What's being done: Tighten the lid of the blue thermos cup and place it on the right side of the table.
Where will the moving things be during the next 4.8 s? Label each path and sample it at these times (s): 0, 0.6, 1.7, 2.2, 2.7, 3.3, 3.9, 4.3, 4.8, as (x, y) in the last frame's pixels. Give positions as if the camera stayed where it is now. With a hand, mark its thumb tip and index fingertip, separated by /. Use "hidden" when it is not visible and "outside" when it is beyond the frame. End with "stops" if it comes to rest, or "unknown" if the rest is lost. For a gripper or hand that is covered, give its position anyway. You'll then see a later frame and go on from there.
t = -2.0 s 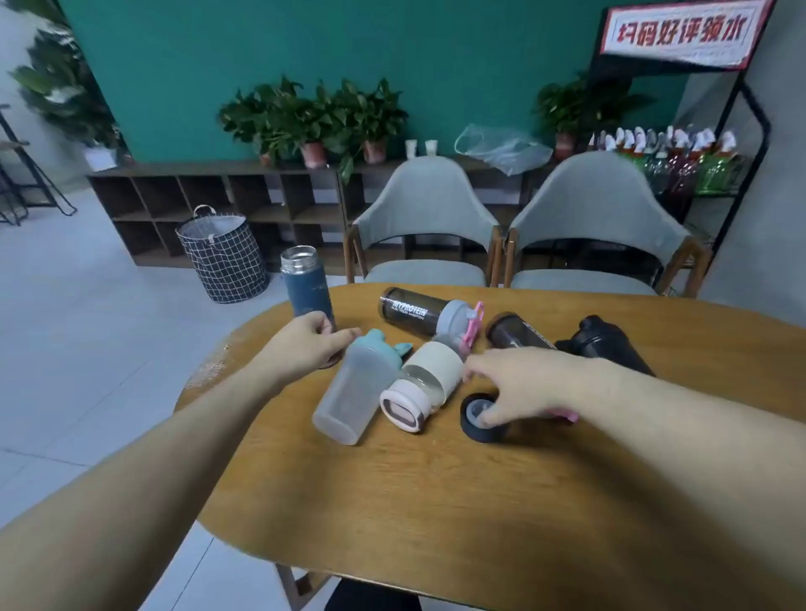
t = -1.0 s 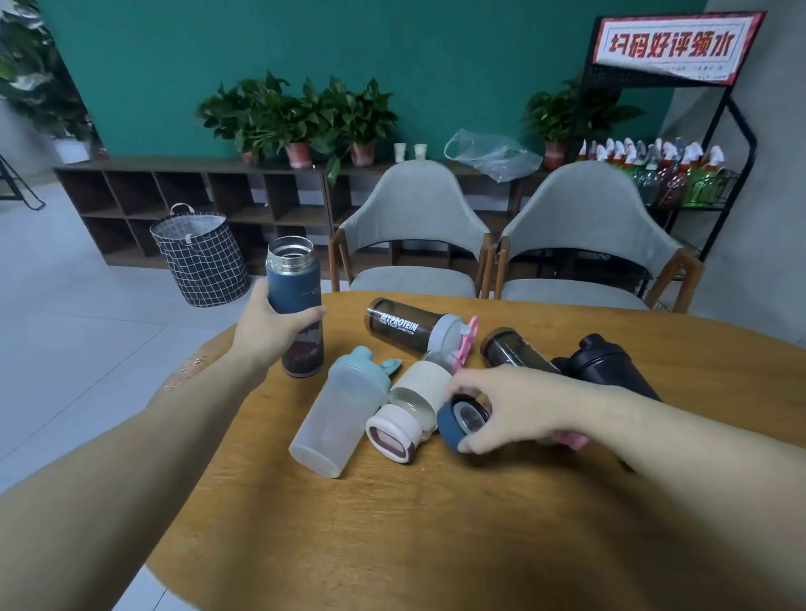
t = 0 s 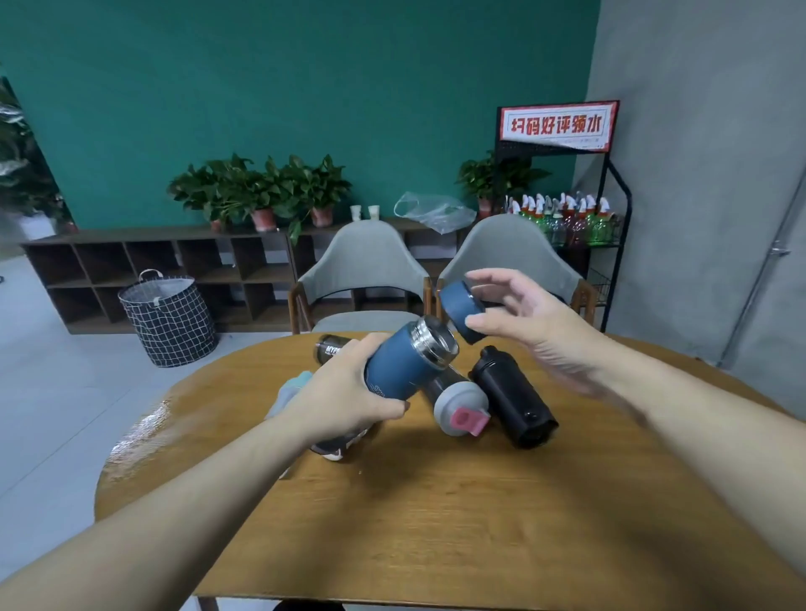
blue thermos cup: (382, 384) (390, 385) (398, 397) (404, 395) (409, 393) (409, 388) (423, 393) (453, 375) (544, 361)
blue thermos lid: (463, 310) (467, 339) (479, 371) (491, 379) (499, 383) (500, 382) (509, 375) (530, 341) (599, 291)
left hand: (405, 408)/(403, 345) (423, 410)/(420, 339) (429, 423)/(429, 349) (434, 426)/(437, 353) (439, 426)/(444, 355) (442, 423)/(448, 352) (461, 426)/(463, 353) (489, 402)/(480, 331) (586, 366)/(555, 321)
right hand: (469, 325)/(464, 284) (482, 364)/(450, 312) (478, 383)/(466, 321) (486, 356)/(483, 332) (491, 375)/(486, 356) (492, 388)/(485, 351) (502, 385)/(493, 342) (533, 344)/(535, 310) (545, 331)/(561, 320)

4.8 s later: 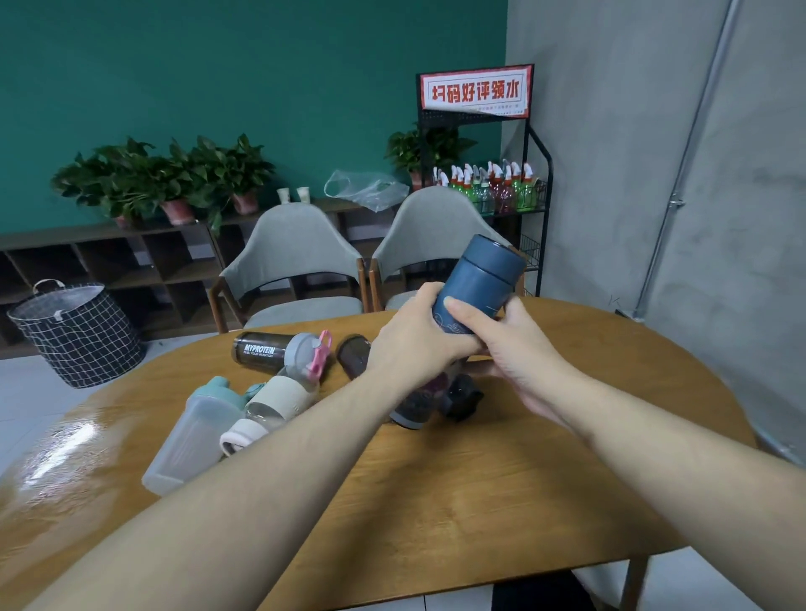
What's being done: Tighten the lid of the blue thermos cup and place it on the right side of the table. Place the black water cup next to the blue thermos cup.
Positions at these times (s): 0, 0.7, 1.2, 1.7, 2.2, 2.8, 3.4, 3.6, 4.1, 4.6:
blue thermos cup: (446, 338) (547, 349) (551, 357) (573, 342) (607, 303) (603, 296) (604, 296) (604, 295) (604, 295) (610, 280)
blue thermos lid: (495, 258) (574, 268) (571, 281) (597, 268) (618, 248) (612, 241) stops
black water cup: (456, 394) (456, 394) (444, 367) (489, 323) (540, 296) (565, 289) (567, 297) (567, 296) (568, 295) (569, 277)
left hand: (489, 337)/(459, 294) (484, 333)/(436, 304) (470, 349)/(436, 315) (508, 320)/(457, 274) (568, 302)/(516, 263) (590, 294)/(547, 266) (592, 274)/(531, 239) (596, 271)/(553, 237) (594, 271)/(569, 251) (579, 274)/(547, 248)
right hand: (445, 306)/(467, 291) (541, 302)/(559, 293) (544, 315)/(562, 303) (566, 302)/(590, 286) (593, 287)/(616, 262) (596, 281)/(605, 256) (594, 276)/(616, 246) (594, 275)/(615, 245) (595, 275)/(619, 245) (612, 276)/(641, 247)

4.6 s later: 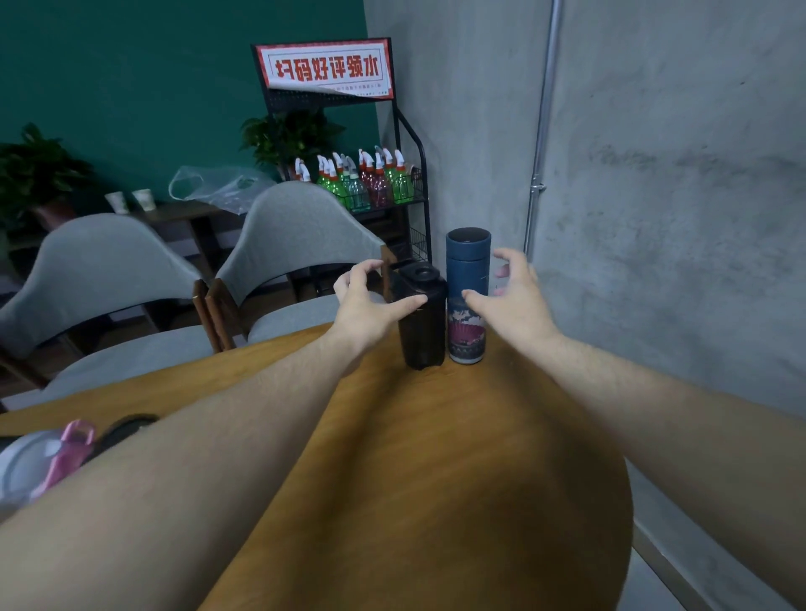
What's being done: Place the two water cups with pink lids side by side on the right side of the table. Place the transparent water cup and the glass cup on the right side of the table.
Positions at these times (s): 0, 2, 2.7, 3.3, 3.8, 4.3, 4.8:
dark shaker cup with pink lid: (35, 464) (77, 422) (269, 363) (437, 355) (446, 345) stops
dark shaker cup with pink lid: (123, 431) (131, 493) (367, 365) (511, 335) (508, 328) stops
left hand: (422, 295)/(384, 261) (42, 469)/(46, 403) (265, 400)/(246, 348) (465, 356)/(414, 319) (478, 339)/(423, 312) (442, 371)/(379, 331) (223, 478)/(218, 459)
right hand: (463, 291)/(493, 250) (154, 524)/(85, 477) (334, 392)/(378, 320) (485, 350)/(511, 310) (484, 338)/(503, 302) (495, 401)/(521, 390) (268, 501)/(294, 459)

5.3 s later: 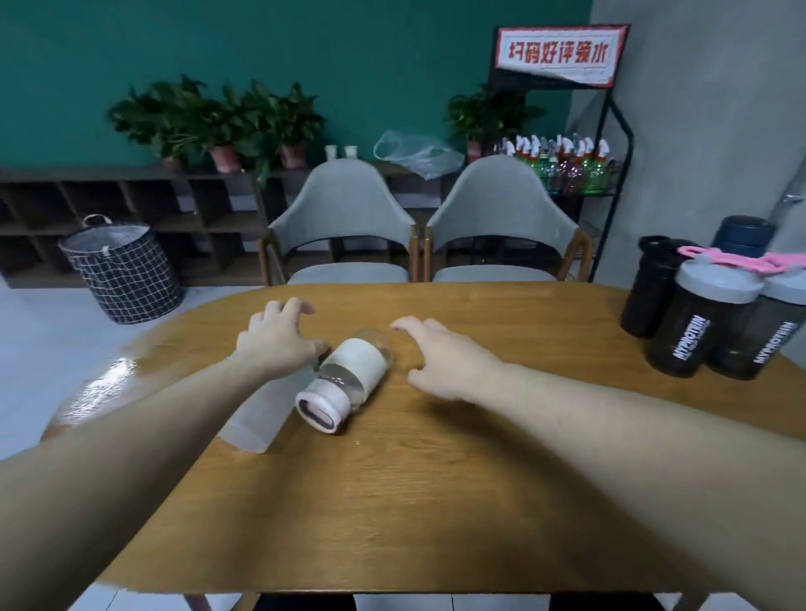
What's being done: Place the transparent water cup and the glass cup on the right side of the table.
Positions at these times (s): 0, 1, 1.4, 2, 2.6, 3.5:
transparent cup with teal lid: (268, 403) (348, 339) (538, 332) (794, 374) outside outside
glass cup with white sleeve: (348, 377) (424, 328) (585, 342) (798, 382) (805, 379) (800, 383)
left hand: (326, 342)/(311, 311) (381, 323)/(318, 283) (547, 326)/(488, 280) outside/(715, 307) outside/(767, 311) outside/(795, 316)
right hand: (411, 371)/(388, 323) (422, 366)/(423, 309) (585, 355)/(603, 306) outside outside outside

